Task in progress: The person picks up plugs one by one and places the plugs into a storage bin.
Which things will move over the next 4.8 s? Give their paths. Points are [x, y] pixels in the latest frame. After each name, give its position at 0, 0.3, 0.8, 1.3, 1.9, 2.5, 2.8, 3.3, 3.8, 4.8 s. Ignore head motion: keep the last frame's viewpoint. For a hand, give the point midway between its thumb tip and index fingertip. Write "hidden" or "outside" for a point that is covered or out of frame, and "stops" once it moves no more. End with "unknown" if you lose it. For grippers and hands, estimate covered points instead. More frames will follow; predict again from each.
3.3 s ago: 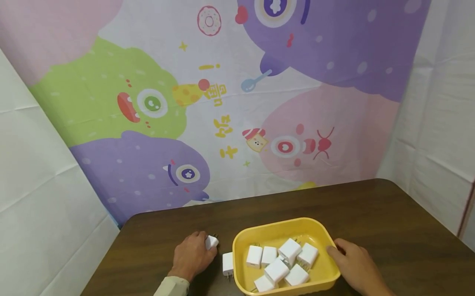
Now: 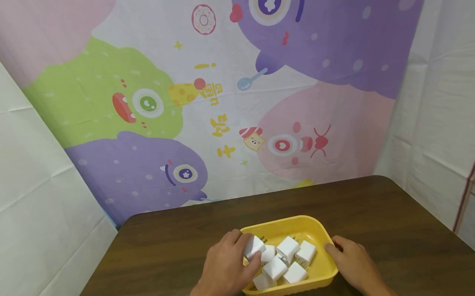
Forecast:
white plug adapter: [255, 247] [259, 252] [266, 256] [277, 260] [291, 261] [299, 257] [303, 258] [307, 262] [307, 265] [315, 268]
left hand: [252, 241] [257, 246] [264, 250] [272, 251] [284, 255] [293, 251] [296, 251] [301, 253] [303, 254] unknown

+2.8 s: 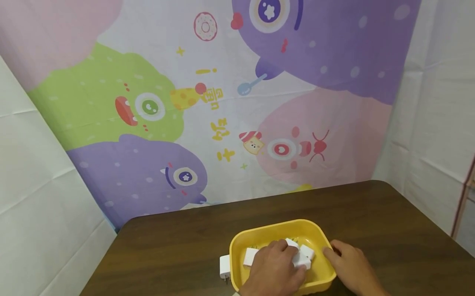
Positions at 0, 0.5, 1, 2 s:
white plug adapter: [301, 261] [306, 265] [306, 269] [314, 272]

